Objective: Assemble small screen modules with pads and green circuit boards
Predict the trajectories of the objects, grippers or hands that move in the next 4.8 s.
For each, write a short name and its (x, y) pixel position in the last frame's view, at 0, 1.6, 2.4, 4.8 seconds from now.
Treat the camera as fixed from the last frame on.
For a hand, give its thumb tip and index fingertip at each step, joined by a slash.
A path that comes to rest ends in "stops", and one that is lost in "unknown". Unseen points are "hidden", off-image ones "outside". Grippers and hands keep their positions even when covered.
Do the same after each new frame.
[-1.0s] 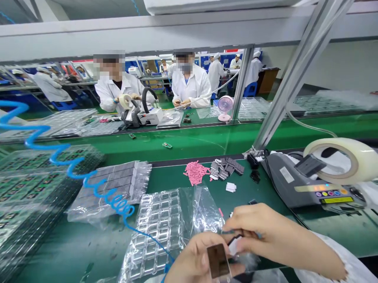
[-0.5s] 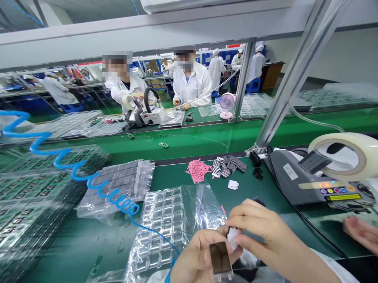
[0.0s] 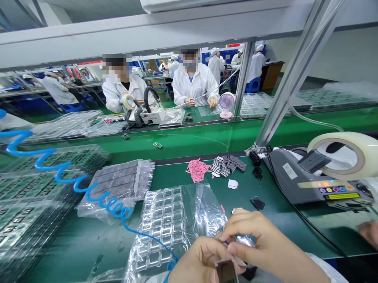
small dark glass screen: (226, 272) (205, 242) (233, 257) hidden
clear plastic screen frame: (227, 274) (206, 245) (235, 263) hidden
white backing sheet: (232, 250) (217, 226) (246, 240) hidden
left hand: (216, 279)/(229, 263) (195, 242)/(213, 231) (224, 258)/(243, 249) unknown
right hand: (225, 244)/(222, 251) (242, 244)/(245, 247) (250, 235)/(231, 229) (216, 206)/(219, 204)

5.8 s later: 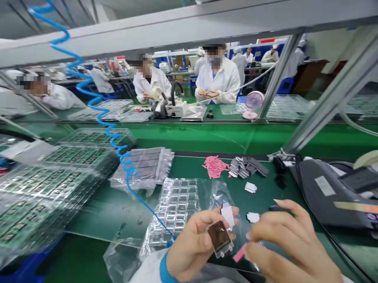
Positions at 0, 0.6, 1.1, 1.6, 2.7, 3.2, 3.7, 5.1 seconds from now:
small dark glass screen: (219, 235) (226, 241) (229, 232) (232, 225) hidden hidden (293, 237) (264, 227)
clear plastic screen frame: (220, 240) (228, 245) (231, 235) (233, 228) hidden hidden (294, 242) (264, 229)
white backing sheet: (227, 215) (233, 218) (247, 234) hidden (253, 229) hidden hidden hidden
pink rubber strip: (240, 253) (229, 257) (234, 243) (239, 232) hidden hidden hidden (263, 219)
left hand: (212, 239)/(227, 224) (225, 252)/(237, 234) outside/(257, 253) (236, 240)/(238, 218) unknown
right hand: (259, 246)/(247, 258) (246, 266)/(235, 261) unknown

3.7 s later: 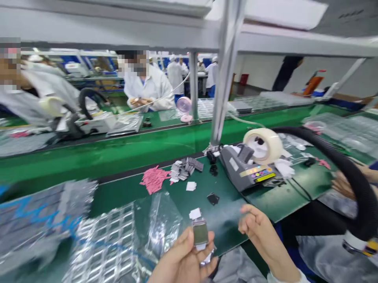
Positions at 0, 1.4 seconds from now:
small dark glass screen: (200, 233) (174, 240)
clear plastic screen frame: (201, 237) (174, 243)
left hand: (191, 231)/(195, 233) (168, 246)/(167, 261)
right hand: (248, 214)/(243, 212) (166, 260)/(169, 239)

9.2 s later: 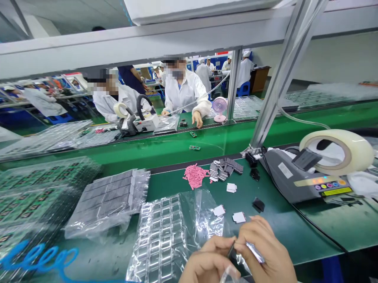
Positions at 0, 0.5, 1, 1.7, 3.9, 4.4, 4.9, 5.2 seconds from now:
small dark glass screen: (232, 249) (232, 244) (235, 237) hidden hidden hidden (231, 249) (242, 256)
clear plastic screen frame: hidden hidden (227, 255) (227, 263) hidden hidden (224, 276) outside
right hand: (237, 242)/(242, 253) (240, 239)/(242, 250) (250, 244)/(254, 257) (236, 248)/(224, 240) unknown

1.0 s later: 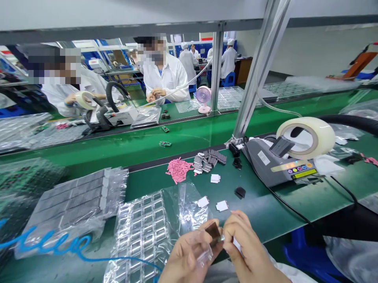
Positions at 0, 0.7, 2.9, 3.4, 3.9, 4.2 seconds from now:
small dark glass screen: (213, 233) hidden hidden hidden (206, 248) (217, 254)
clear plastic screen frame: (203, 254) (202, 263) hidden hidden (197, 280) outside
left hand: (192, 252)/(209, 242) outside/(208, 260) unknown
right hand: (227, 237)/(231, 249) (213, 244)/(201, 239) unknown

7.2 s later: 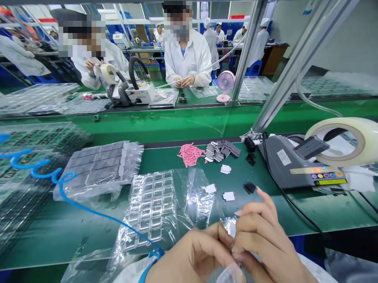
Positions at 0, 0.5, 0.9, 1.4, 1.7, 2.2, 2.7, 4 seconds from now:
small dark glass screen: hidden hidden (235, 256) (217, 222) (231, 233) (237, 228) (225, 237) (186, 203)
clear plastic screen frame: (229, 276) (233, 279) (224, 273) (201, 240) (226, 266) (196, 247) (205, 222) (186, 206)
left hand: outside outside outside/(241, 282) (194, 241)/(213, 234) outside/(241, 265) (189, 256)/(212, 240) (212, 233)/(206, 213) (184, 202)/(190, 197)
right hand: (238, 238)/(239, 257) (237, 245)/(239, 266) (244, 241)/(247, 270) (241, 216)/(238, 226) (240, 247)/(232, 221) (244, 232)/(234, 220) (233, 251)/(239, 232) (210, 195)/(210, 186)

